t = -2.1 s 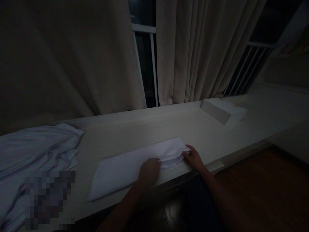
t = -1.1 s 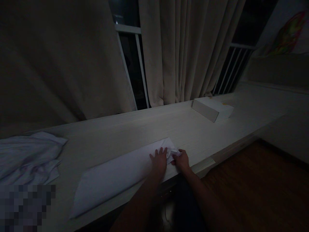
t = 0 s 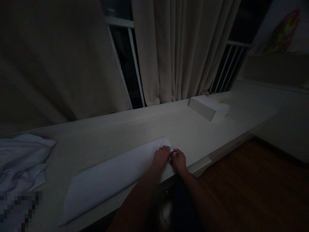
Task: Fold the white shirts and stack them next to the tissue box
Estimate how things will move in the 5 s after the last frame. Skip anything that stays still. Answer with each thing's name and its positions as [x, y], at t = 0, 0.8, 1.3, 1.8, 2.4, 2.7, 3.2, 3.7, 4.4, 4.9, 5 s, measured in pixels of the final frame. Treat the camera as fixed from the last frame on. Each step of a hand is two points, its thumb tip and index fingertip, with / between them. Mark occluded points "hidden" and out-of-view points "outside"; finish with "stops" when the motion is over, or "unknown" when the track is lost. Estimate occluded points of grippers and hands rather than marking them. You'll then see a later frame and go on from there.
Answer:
folded white shirt: [122, 174] [127, 170] [126, 168] [125, 174] [125, 175] [126, 175] [125, 175] [126, 176] [128, 173] [130, 172] [128, 174]
left hand: [167, 153]/[168, 151] [129, 184]/[128, 168] [133, 179]/[133, 165] [132, 182]/[134, 169] [135, 174]/[135, 163] [136, 174]/[137, 162] [136, 174]/[135, 161] [154, 163]/[148, 151] [112, 179]/[100, 169] [88, 184]/[78, 178] [74, 190]/[70, 185]
right hand: [172, 153]/[171, 152] [176, 156]/[175, 154] [172, 157]/[172, 160] [173, 158]/[174, 162] [173, 157]/[177, 151] [136, 185]/[136, 171] [153, 152]/[156, 143] [157, 148]/[161, 140] [158, 149]/[161, 140] unknown

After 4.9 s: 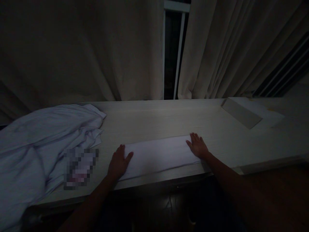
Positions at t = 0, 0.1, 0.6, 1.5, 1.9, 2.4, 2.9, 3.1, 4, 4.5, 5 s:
folded white shirt: [160, 155] [159, 156] [158, 156] [161, 154] [160, 154] [161, 154] [162, 154] [164, 154] [167, 155] stops
left hand: [130, 153]/[123, 147] [122, 155]/[117, 150] [120, 169]/[116, 173] [142, 184]/[144, 180] [159, 185]/[162, 177] [135, 171]/[134, 167] [119, 169]/[116, 175] [119, 169]/[118, 174] [126, 161]/[124, 166] [124, 162]/[122, 164] [123, 163]/[122, 165]

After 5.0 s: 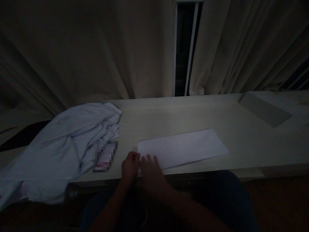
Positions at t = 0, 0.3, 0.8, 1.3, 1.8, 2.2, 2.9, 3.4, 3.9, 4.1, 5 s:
left hand: [139, 154]/[138, 155] [141, 154]/[140, 154] [153, 152]/[148, 141] [152, 151]/[149, 141] [151, 150]/[149, 140] [154, 150]/[152, 141] unknown
right hand: [137, 184]/[140, 162] [139, 179]/[138, 161] [152, 181]/[151, 162] [193, 152]/[194, 142] [222, 146]/[225, 141] [228, 153]/[226, 146] [224, 143]/[225, 147] [210, 148]/[209, 149] [213, 144]/[211, 148] [223, 145]/[220, 146] [216, 148]/[216, 148]

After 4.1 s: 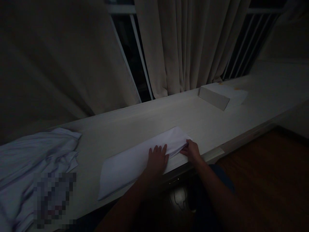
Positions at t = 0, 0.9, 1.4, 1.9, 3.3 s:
left hand: [168, 155]/[167, 146] [176, 146]/[178, 137] [183, 147]/[183, 138] [178, 151]/[175, 140] [160, 151]/[153, 141]
right hand: [185, 140]/[184, 141] [180, 145]/[181, 145] [189, 140]/[190, 137] [190, 135]/[189, 138] [187, 138]/[189, 139]

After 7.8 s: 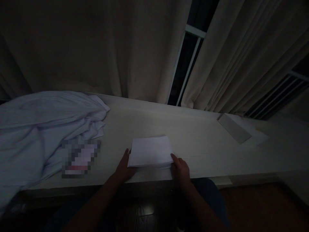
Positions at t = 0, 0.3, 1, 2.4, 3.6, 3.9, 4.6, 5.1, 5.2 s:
folded white shirt: [151, 152] [154, 155] [153, 155] [156, 154] stops
right hand: [176, 164]/[172, 155] [179, 165]/[175, 156] [179, 166]/[175, 155] [178, 164]/[177, 154] [170, 145]/[170, 150] [170, 150]/[171, 155] [173, 159]/[174, 162] [170, 144]/[174, 151] [168, 145]/[173, 151]

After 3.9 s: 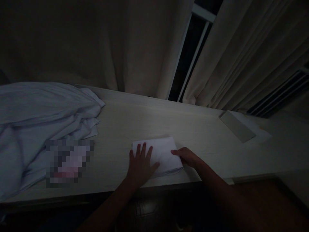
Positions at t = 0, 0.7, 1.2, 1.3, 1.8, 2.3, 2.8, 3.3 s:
right hand: [172, 151]/[173, 157] [176, 162]/[177, 164] [172, 144]/[176, 152] [170, 145]/[175, 152] [172, 148]/[176, 153] [169, 147]/[175, 142] [158, 149]/[165, 139] [158, 149]/[165, 139]

